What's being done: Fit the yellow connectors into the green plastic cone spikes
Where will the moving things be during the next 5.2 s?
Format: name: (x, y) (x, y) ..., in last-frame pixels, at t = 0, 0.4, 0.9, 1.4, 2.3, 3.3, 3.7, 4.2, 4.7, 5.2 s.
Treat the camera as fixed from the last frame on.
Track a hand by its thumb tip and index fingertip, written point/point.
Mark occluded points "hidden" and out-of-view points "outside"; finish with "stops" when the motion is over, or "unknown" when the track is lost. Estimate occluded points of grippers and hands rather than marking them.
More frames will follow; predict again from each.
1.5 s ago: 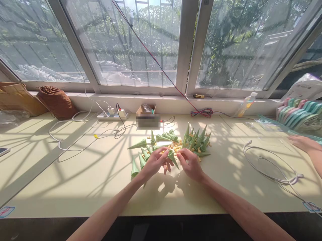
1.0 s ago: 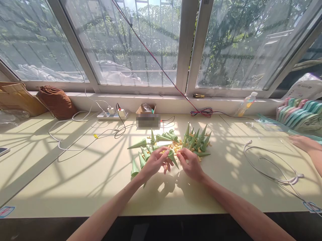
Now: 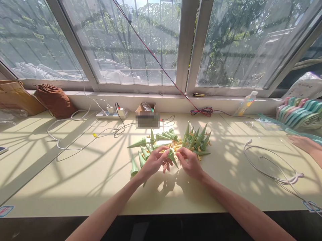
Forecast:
left hand: (171, 151)/(172, 153) (171, 151)/(172, 153) (170, 151)/(172, 151) (169, 151)/(173, 148) (170, 152)/(174, 148) (175, 160)/(174, 148) (175, 160)/(174, 148) (174, 157)/(173, 148) stops

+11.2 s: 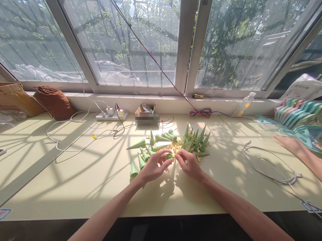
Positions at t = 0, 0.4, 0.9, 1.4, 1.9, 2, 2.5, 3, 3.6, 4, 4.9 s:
left hand: (172, 160)/(173, 154) (173, 160)/(173, 155) (173, 161)/(174, 155) (173, 161)/(174, 156) (173, 161)/(174, 156) (173, 161)/(174, 156) (173, 161)/(174, 155) (175, 165)/(177, 161) stops

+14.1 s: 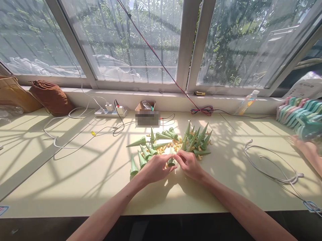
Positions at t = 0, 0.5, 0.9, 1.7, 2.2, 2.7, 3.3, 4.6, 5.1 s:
green plastic cone spike: (172, 160) (172, 160) (171, 158) (170, 156) (170, 153) (172, 151) (171, 151) (173, 151) (172, 158)
left hand: (174, 167)/(176, 161) (174, 168)/(175, 162) (174, 165)/(176, 160) (172, 162)/(175, 155) (172, 158)/(175, 153) (173, 160)/(173, 146) (172, 156)/(172, 154) (169, 151)/(169, 147) (172, 154)/(172, 151)
right hand: (175, 156)/(179, 163) (175, 156)/(179, 164) (176, 155)/(180, 162) (176, 155)/(177, 160) (176, 155)/(177, 160) (176, 156)/(177, 161) (176, 153)/(176, 157) (179, 151)/(178, 152) (178, 153)/(176, 157)

